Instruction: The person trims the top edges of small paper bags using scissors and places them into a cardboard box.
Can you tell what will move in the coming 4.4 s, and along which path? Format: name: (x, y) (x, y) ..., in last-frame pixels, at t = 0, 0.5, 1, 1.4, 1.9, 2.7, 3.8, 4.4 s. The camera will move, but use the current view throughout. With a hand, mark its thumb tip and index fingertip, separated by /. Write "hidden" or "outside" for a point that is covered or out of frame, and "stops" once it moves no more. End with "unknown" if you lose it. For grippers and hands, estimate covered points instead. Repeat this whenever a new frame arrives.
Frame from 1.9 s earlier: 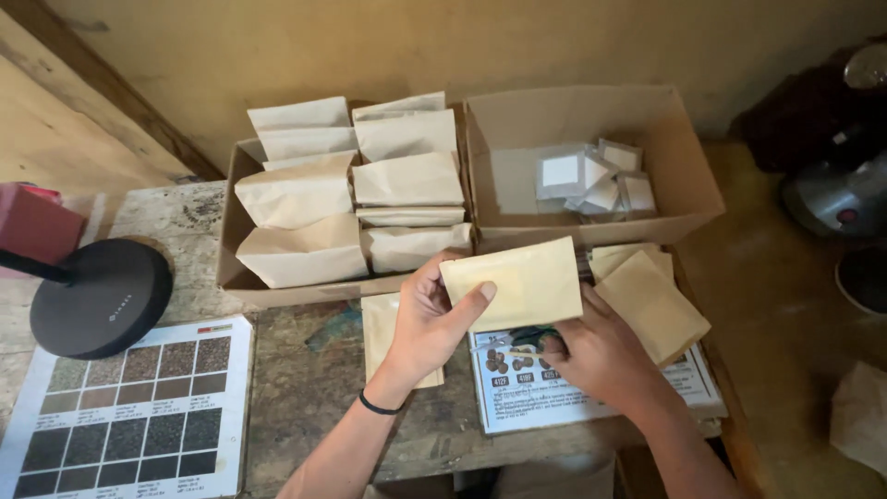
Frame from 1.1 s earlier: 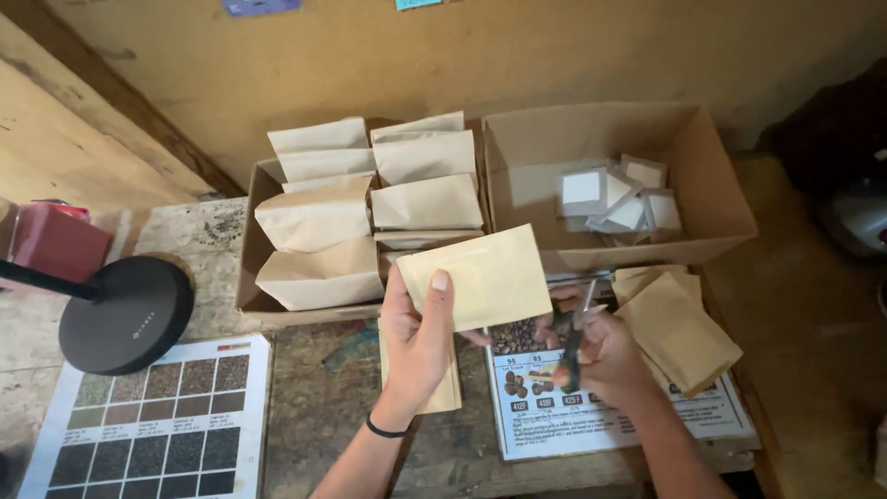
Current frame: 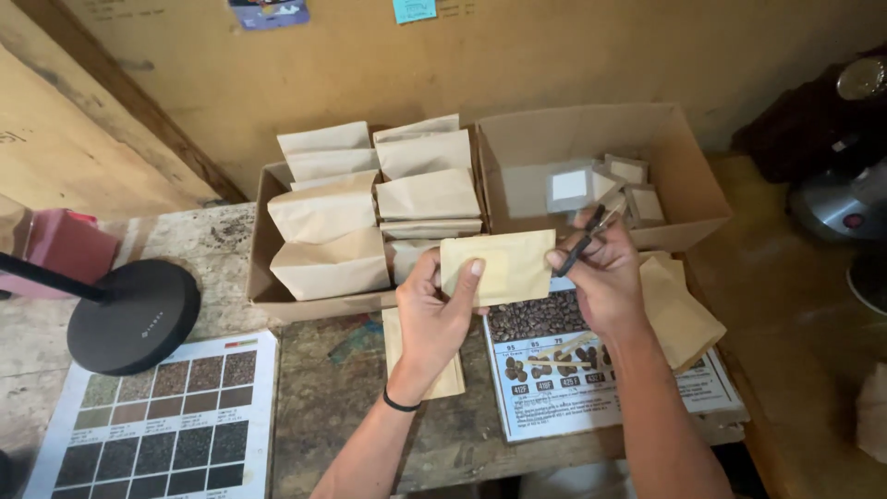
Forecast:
small flat tan paper bag: (498, 268) (480, 253) (459, 242) (465, 246) stops
scissors with black and green handles: (588, 236) (597, 246) (550, 325) (540, 324) (540, 319) stops
left hand: (467, 268)/(461, 265) (463, 262)/(456, 258) (445, 243)/(438, 245) (448, 249)/(438, 250) (456, 249)/(448, 252) (458, 248)/(450, 253) (468, 255)/(451, 242) (465, 256)/(446, 243)
right hand: (550, 254)/(582, 222) (549, 266)/(563, 239) (533, 370)/(521, 326) (527, 368)/(519, 342) (526, 356)/(522, 343) (524, 351)/(523, 342) stops

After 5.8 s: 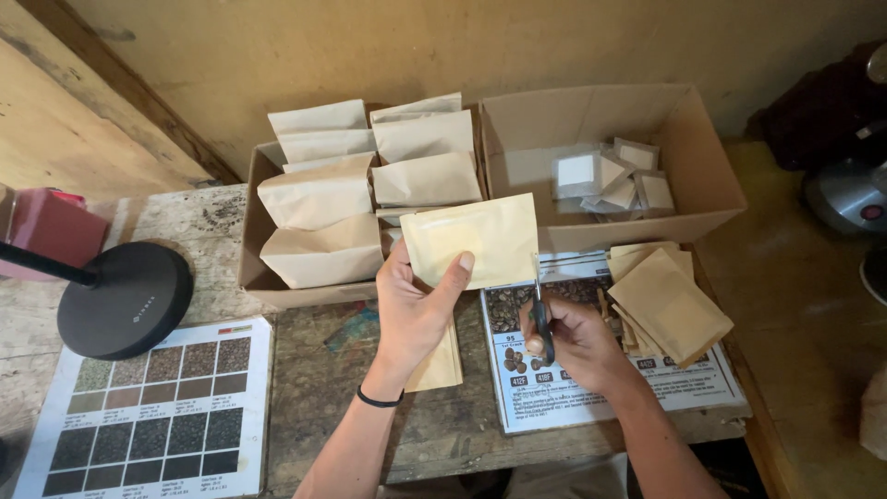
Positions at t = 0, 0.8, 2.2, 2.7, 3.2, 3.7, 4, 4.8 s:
small flat tan paper bag: (471, 244) (474, 245) (483, 253) (486, 254) (488, 257) (490, 259) (492, 260) (496, 264)
left hand: (469, 252)/(451, 236) (469, 254)/(454, 234) (481, 263)/(466, 237) (486, 262)/(472, 237) (485, 265)/(473, 240) (489, 267)/(479, 241) (492, 268)/(482, 244) (495, 273)/(486, 245)

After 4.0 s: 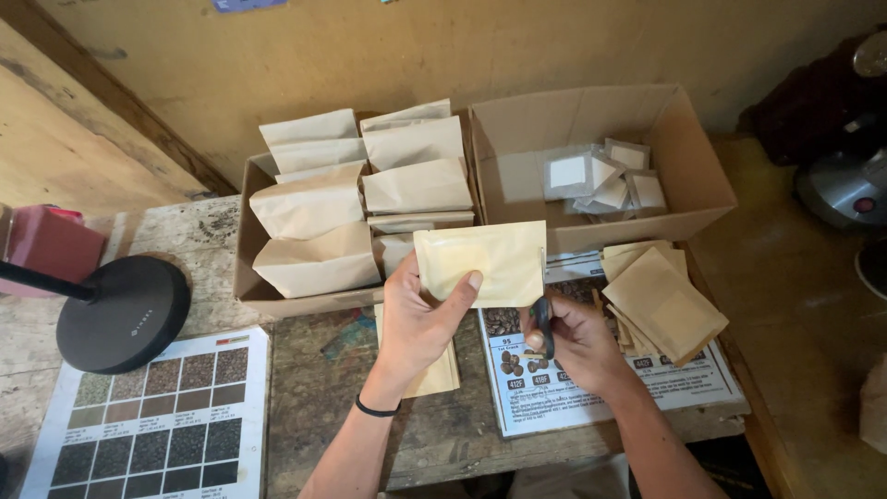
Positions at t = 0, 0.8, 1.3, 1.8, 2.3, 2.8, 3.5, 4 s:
small flat tan paper bag: (481, 266) (485, 270) (489, 272) (493, 274) (497, 277) (502, 279) (506, 283) (493, 271)
scissors with black and green handles: (543, 308) (547, 306) (551, 304) (555, 303) (560, 301) (566, 300) (573, 295) (585, 293)
left hand: (481, 274)/(471, 250) (485, 279)/(475, 251) (489, 281)/(482, 254) (495, 285)/(488, 254) (496, 288)/(491, 260) (499, 292)/(495, 263) (504, 295)/(499, 267) (492, 280)/(485, 253)
right hand: (521, 335)/(526, 340) (523, 336)/(531, 340) (525, 332)/(535, 336) (529, 333)/(534, 335) (529, 332)/(536, 335) (532, 328)/(537, 326) (537, 326)/(537, 319) (563, 330)/(548, 325)

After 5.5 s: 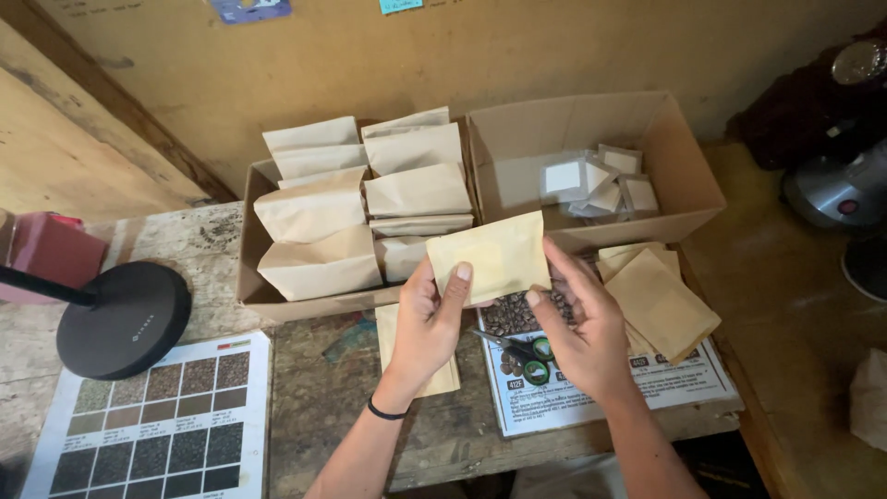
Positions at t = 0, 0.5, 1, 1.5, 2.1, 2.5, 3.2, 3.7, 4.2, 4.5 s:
small flat tan paper bag: (489, 259) (508, 277) (536, 299) (537, 308) (539, 309) (537, 307) (533, 311) (536, 317) (550, 326) (548, 325)
left hand: (460, 263)/(471, 250) (482, 272)/(492, 272) (511, 296)/(515, 291) (512, 300)/(518, 293) (514, 301)/(519, 295) (513, 299)/(517, 295) (507, 291)/(506, 297) (507, 297)/(506, 303) (519, 312)/(508, 298) (552, 348)/(542, 320)
right hand: (533, 298)/(546, 242) (564, 282)/(561, 281) (597, 310)/(584, 310) (599, 317)/(583, 325) (602, 303)/(590, 321) (596, 305)/(585, 301) (577, 326)/(578, 333) (577, 348)/(576, 336) (584, 338)/(587, 304) (559, 324)/(572, 285)

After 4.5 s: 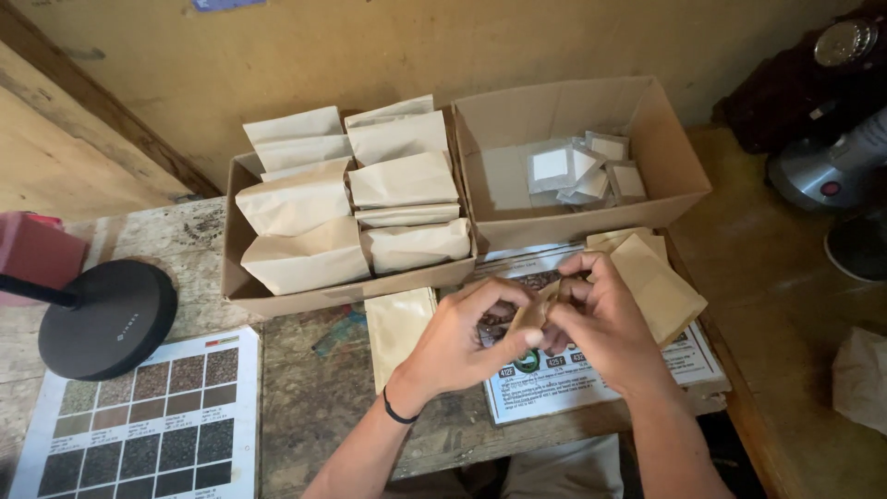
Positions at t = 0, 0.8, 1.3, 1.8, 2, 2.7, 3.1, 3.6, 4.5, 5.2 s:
small flat tan paper bag: (536, 312) (522, 310) (522, 291) (519, 290) (520, 296) (519, 308) (522, 312) (539, 290) (495, 267) (489, 270)
scissors with black and green handles: (524, 359) (524, 359) (524, 359) (524, 359) (524, 359) (524, 359) (524, 359) (524, 359) (512, 342) (590, 324)
left hand: (539, 334)/(529, 307) (504, 294)/(502, 290) (488, 279)/(496, 276) (488, 279)/(501, 273) (491, 276)/(502, 263) (499, 280)/(508, 276) (500, 280)/(509, 276) (499, 285)/(503, 265) (462, 269)/(480, 245) (451, 263)/(466, 239)
right hand: (548, 311)/(560, 271) (555, 302)/(541, 305) (553, 300)/(556, 292) (548, 299)/(553, 294) (536, 312)/(546, 309) (540, 315)/(536, 319) (536, 323)/(532, 320) (560, 304)/(562, 302) (525, 359)/(539, 351) (574, 356)/(581, 343)

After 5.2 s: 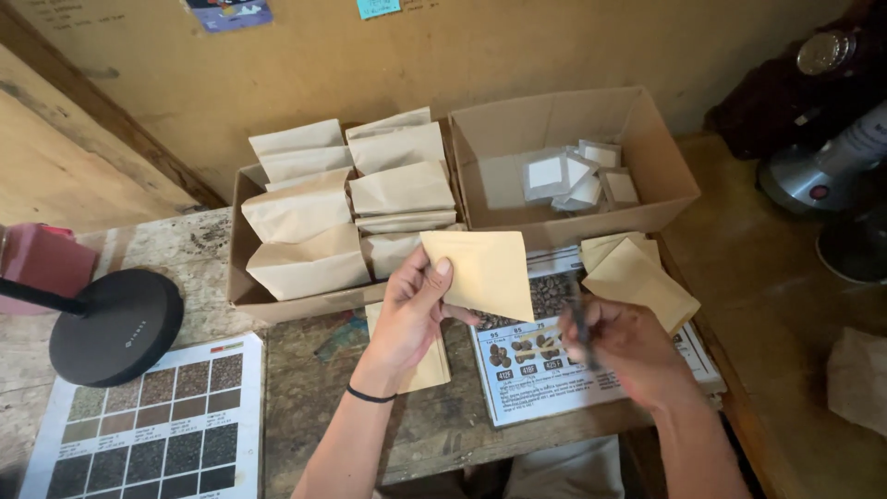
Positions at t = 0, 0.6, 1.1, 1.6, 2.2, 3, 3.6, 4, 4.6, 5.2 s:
small flat tan paper bag: (484, 273) (483, 275) (483, 276) (483, 277) (496, 280) (499, 278) (502, 277) (503, 278) (497, 273) (523, 295)
scissors with black and green handles: (579, 322) (575, 338) (572, 340) (568, 339) (570, 323) (574, 317) (572, 314) (572, 316) (575, 322) (621, 267)
left hand: (447, 266)/(462, 243) (446, 268)/(463, 246) (447, 268)/(462, 246) (447, 268)/(462, 245) (465, 279)/(477, 257) (469, 279)/(478, 250) (472, 282)/(483, 255) (474, 285)/(483, 255) (469, 280)/(476, 250) (510, 329)/(498, 307)
right hand: (567, 355)/(575, 343) (610, 376)/(586, 385) (606, 379)/(586, 388) (605, 380)/(584, 391) (603, 360)/(575, 379) (605, 348)/(579, 372) (601, 352)/(576, 369) (603, 354)/(579, 371) (608, 362)/(576, 375) (595, 294)/(609, 269)

